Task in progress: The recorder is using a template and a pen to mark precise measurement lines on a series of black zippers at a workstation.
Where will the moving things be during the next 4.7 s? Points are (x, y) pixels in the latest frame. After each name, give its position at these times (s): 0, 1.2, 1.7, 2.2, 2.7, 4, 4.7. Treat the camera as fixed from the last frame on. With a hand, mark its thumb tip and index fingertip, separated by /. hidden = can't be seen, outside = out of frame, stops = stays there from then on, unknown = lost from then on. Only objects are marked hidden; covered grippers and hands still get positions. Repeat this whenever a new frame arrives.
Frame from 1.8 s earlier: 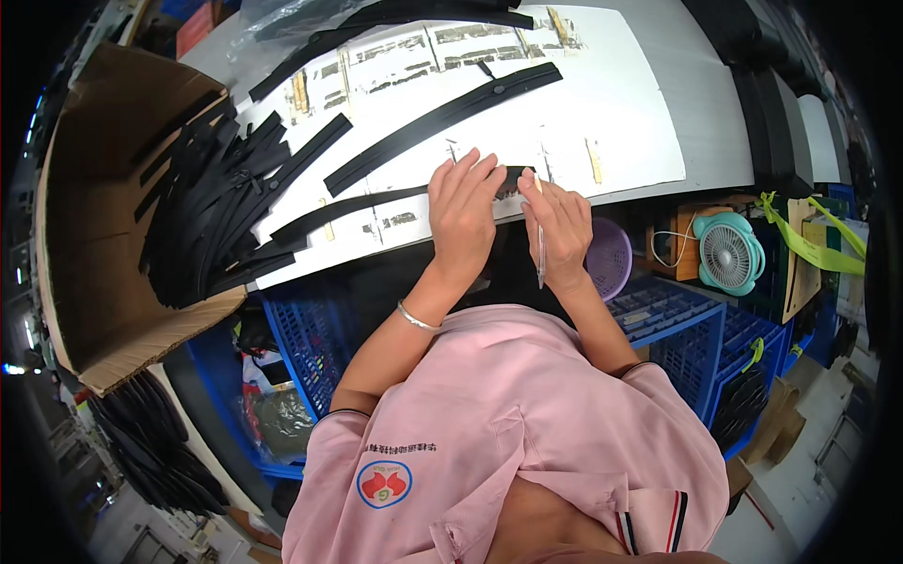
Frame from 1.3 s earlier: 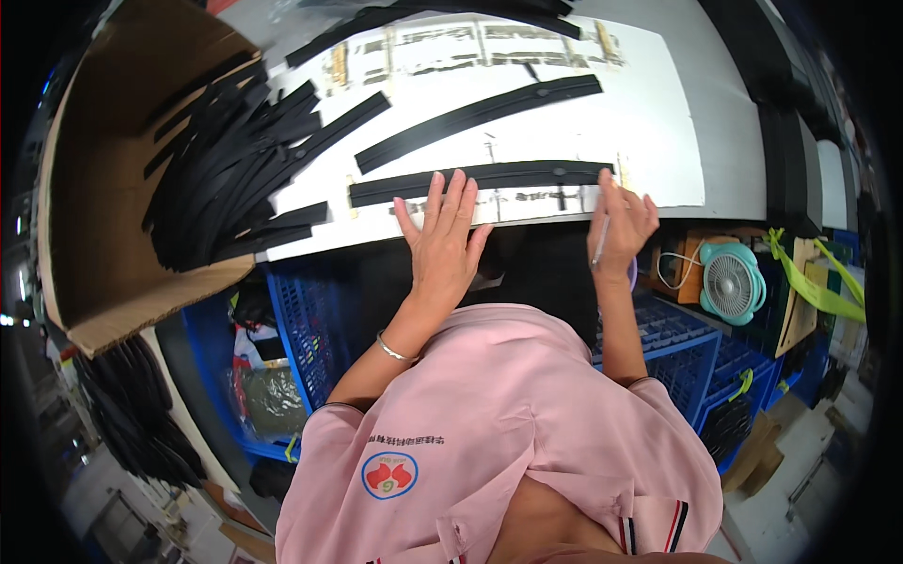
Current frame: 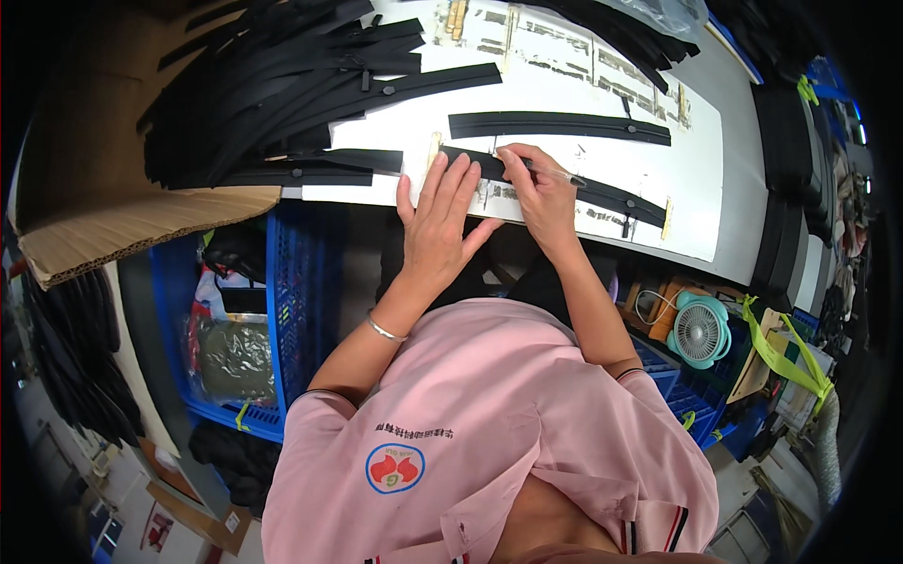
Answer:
silver marking pen: (545, 169) (621, 194) (607, 190) (603, 194) (676, 214) (648, 210) (677, 226)
black zipper: hidden (561, 184) (558, 185) (561, 185) (552, 182) (549, 179) (574, 122)
right hand: (504, 158)/(502, 153) (597, 174)/(585, 176) (586, 171)/(577, 176) (580, 181)/(574, 194) (659, 196)/(643, 198) (633, 199)/(627, 203) (660, 202)/(647, 201)

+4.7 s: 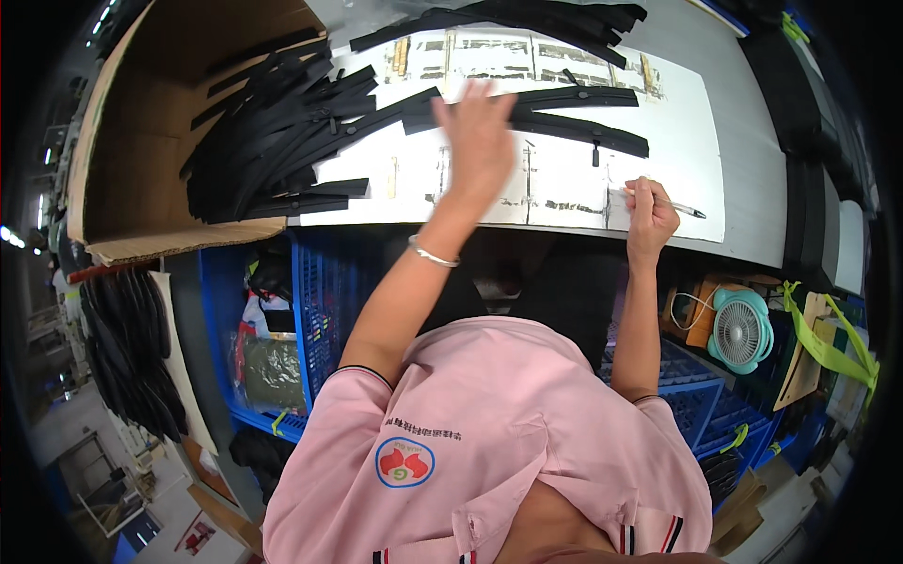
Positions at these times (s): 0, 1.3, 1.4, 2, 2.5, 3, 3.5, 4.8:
silver marking pen: (665, 203) (588, 249) (614, 248) (637, 254) (553, 197) (493, 168) (491, 176) (563, 213)
black zipper: (333, 142) (490, 182) (514, 177) (512, 185) (508, 185) (505, 184) (503, 183) (513, 184)
left hand: (500, 130)/(507, 98) (540, 193)/(540, 173) (521, 204)/(518, 173) (458, 222)/(435, 181) (464, 225)/(438, 184) unknown
right hand: (639, 181)/(627, 184) (585, 217)/(594, 196) (611, 218)/(621, 197) (636, 226)/(639, 203) (508, 179)/(501, 170) (459, 169)/(461, 166) (457, 179)/(458, 182) (542, 186)/(542, 171)

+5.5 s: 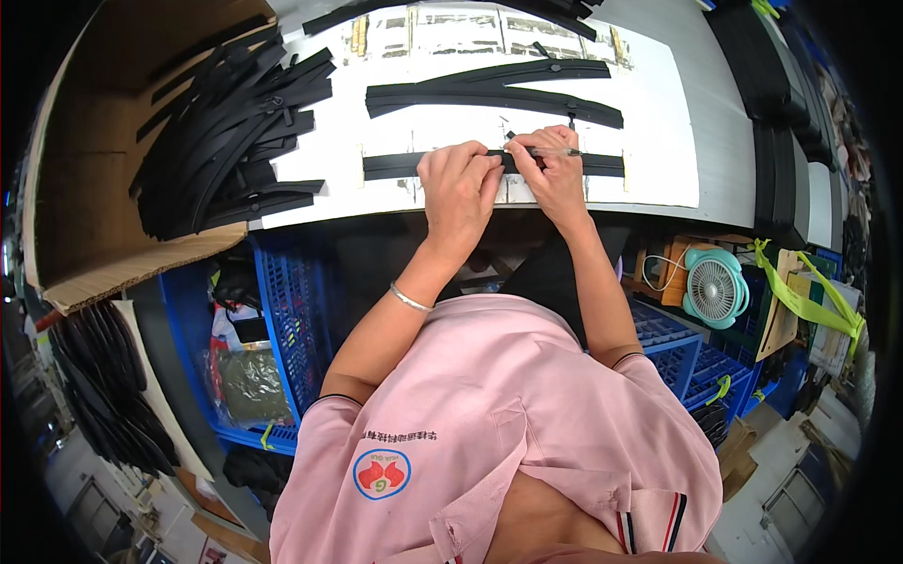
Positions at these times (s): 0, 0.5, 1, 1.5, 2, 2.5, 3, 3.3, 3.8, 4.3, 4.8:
silver marking pen: (543, 152) (544, 161) (632, 160) (621, 158) (619, 162) (616, 161) (645, 168) (645, 169) (626, 180) (603, 232) (614, 225)
black zipper: (494, 164) (493, 163) (492, 162) (493, 161) (490, 161) (486, 163) (492, 99) stops
black zipper: (237, 196) (237, 196) (237, 196) (237, 196) (237, 196) (237, 196) (237, 196) (237, 196) (384, 157) (504, 156) (496, 157)
left hand: (497, 172)/(495, 165) (496, 172)/(495, 163) (493, 172)/(492, 164) (555, 175)/(562, 163) (558, 171)/(566, 160) (552, 178)/(564, 159) (537, 127)/(539, 99) (333, 199)/(349, 157) (477, 167)/(477, 144) (521, 206)/(521, 158) (434, 203)/(406, 160)
right hand: (512, 148)/(514, 147) (511, 161)/(514, 166) (596, 147)/(581, 150) (595, 147)/(587, 149) (592, 151)/(587, 156) (595, 159)/(589, 166) (617, 155)/(605, 161) (619, 154)/(607, 158) (612, 152)/(607, 137) (596, 199)/(612, 175) (613, 191)/(618, 172)

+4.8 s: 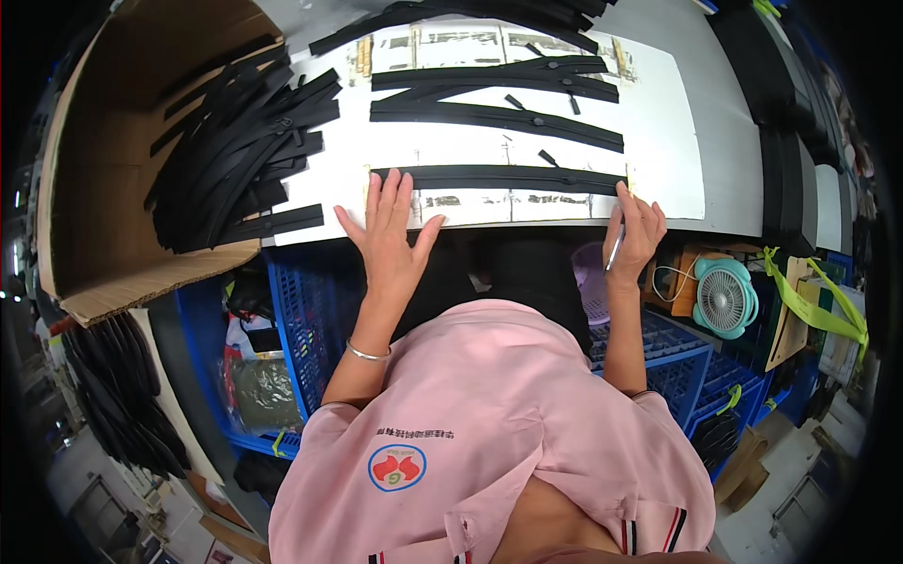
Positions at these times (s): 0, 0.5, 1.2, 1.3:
silver marking pen: (618, 240) (526, 175) (472, 157) (473, 159)
right hand: (618, 205)/(622, 186) (476, 167)/(470, 161) (435, 163)/(438, 163) (434, 167)/(437, 166)

